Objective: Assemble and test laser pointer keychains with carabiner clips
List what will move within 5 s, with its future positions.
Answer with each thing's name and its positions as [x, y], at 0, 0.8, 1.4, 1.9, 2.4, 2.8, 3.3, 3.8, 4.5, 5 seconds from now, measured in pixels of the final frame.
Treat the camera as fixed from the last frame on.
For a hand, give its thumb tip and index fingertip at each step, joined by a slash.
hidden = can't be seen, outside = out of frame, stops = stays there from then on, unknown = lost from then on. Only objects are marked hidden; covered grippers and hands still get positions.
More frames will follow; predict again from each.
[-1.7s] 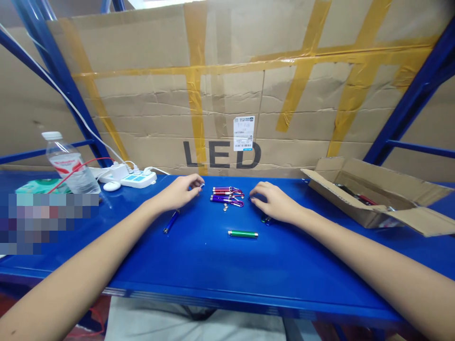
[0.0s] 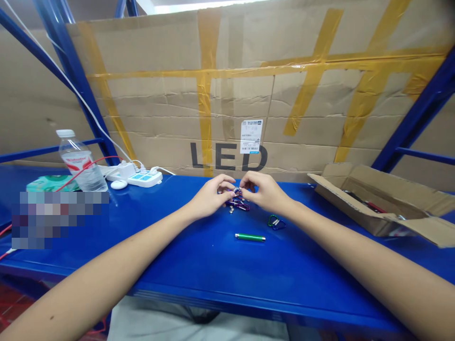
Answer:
blue laser pointer: [229, 190] [227, 188] [221, 177] [224, 186] [230, 190] [229, 190] [228, 195] [227, 190] stops
blue carabiner clip: [238, 192] hidden hidden hidden hidden hidden [241, 193] [257, 201] hidden hidden
left hand: [238, 194]/[237, 184] [234, 191]/[236, 185] [223, 179]/[223, 174] [231, 184]/[225, 180] [234, 193]/[240, 189] [236, 195]/[240, 192] [238, 198]/[241, 196] [232, 193]/[237, 191] stops
right hand: [243, 190]/[243, 190] [246, 185]/[241, 186] [251, 198]/[246, 202] [246, 199]/[243, 201] [248, 200]/[244, 204] [251, 193]/[249, 197] [244, 190]/[240, 194] [254, 191]/[251, 195] [251, 200]/[250, 205] [256, 203]/[254, 206]

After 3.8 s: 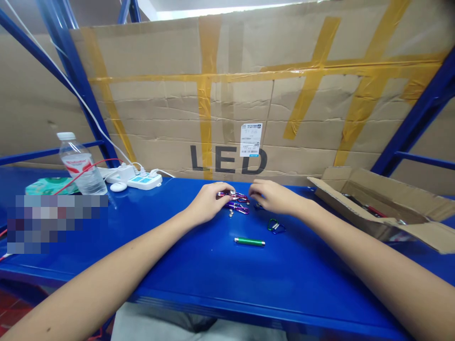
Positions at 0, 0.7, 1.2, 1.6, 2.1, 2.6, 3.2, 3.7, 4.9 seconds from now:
blue carabiner clip: [257, 205] hidden hidden hidden hidden [258, 205] [252, 184] [259, 181] [242, 198]
right hand: [253, 194]/[250, 198] [250, 203]/[250, 208] [255, 206]/[254, 209] [242, 190]/[240, 196] [243, 193]/[232, 195] [262, 208]/[259, 207] [254, 182]/[253, 181] [257, 177]/[257, 177] [245, 200]/[243, 193]

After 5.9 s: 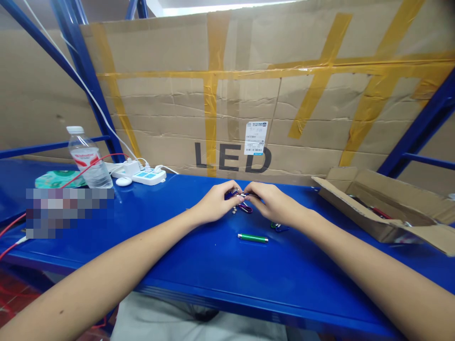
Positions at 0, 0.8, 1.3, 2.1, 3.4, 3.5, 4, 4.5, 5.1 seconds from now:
left hand: [245, 197]/[242, 197] [244, 200]/[245, 202] [242, 197]/[244, 199] [242, 199]/[243, 201] [240, 197]/[239, 204] stops
right hand: [247, 197]/[246, 199] [249, 199]/[248, 203] [248, 198]/[249, 205] [249, 197]/[248, 204] [249, 198]/[248, 205] [250, 199]/[250, 207] [247, 203]/[253, 206] [245, 201]/[249, 206] [246, 200]/[249, 206]

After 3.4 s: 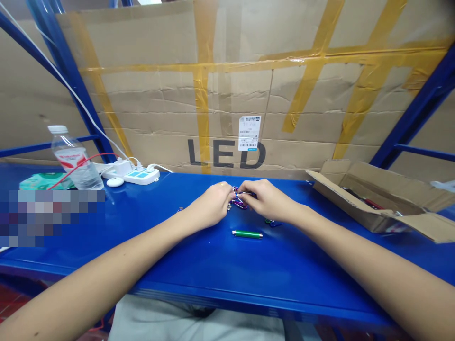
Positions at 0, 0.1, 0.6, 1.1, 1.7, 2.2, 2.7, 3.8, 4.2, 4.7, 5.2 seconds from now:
blue laser pointer: hidden [232, 196] hidden hidden hidden hidden [230, 189] [226, 183] [227, 185] [222, 180] [220, 182]
blue carabiner clip: hidden hidden hidden hidden hidden hidden [240, 190] [239, 189] [241, 193] [236, 199] [260, 205]
left hand: [234, 194]/[233, 201] [235, 197]/[233, 203] [235, 200]/[234, 203] [233, 196]/[232, 199] [235, 199]/[233, 200] [235, 196]/[233, 201] [239, 189]/[238, 190] [237, 186]/[233, 185] [240, 189]/[236, 188] [235, 184]/[232, 182] [236, 184]/[232, 185]
right hand: [242, 195]/[242, 202] [243, 196]/[243, 204] [240, 200]/[246, 202] [238, 198]/[242, 203] [239, 196]/[243, 203] [242, 196]/[243, 203] [239, 189]/[241, 192] [239, 188]/[245, 189] [241, 193]/[244, 197] [240, 199]/[243, 199] [258, 199]/[258, 200]

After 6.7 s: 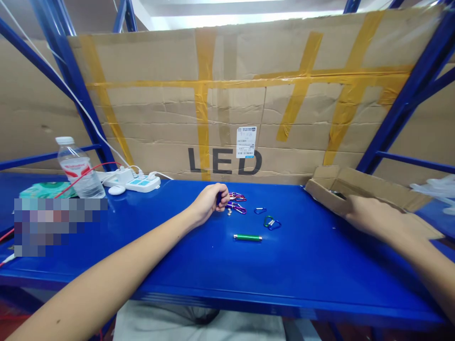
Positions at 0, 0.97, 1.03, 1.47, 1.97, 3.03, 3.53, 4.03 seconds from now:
blue laser pointer: [219, 197] [215, 187] [215, 188] [220, 189] [219, 189] [265, 169] [221, 169] [210, 184]
small open cardboard box: hidden [271, 192] [270, 195] [272, 210] [272, 214] [322, 202] [341, 201] [358, 200]
left hand: [228, 188]/[222, 195] [233, 184]/[220, 191] [232, 186]/[218, 194] [234, 188]/[236, 195] [234, 188]/[234, 196] [275, 168]/[270, 175] [235, 164]/[227, 174] [215, 172]/[215, 180]

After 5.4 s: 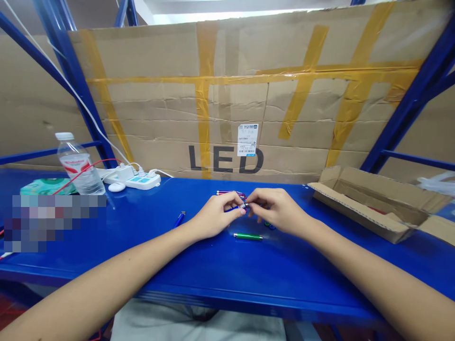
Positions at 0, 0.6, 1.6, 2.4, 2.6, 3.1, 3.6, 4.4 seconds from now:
right hand: [251, 205]/[248, 209] [245, 209]/[248, 216] [246, 211]/[247, 218] [244, 209]/[251, 214] [248, 207]/[250, 215] [244, 212]/[252, 215] [243, 208]/[250, 214] [244, 212]/[251, 214]

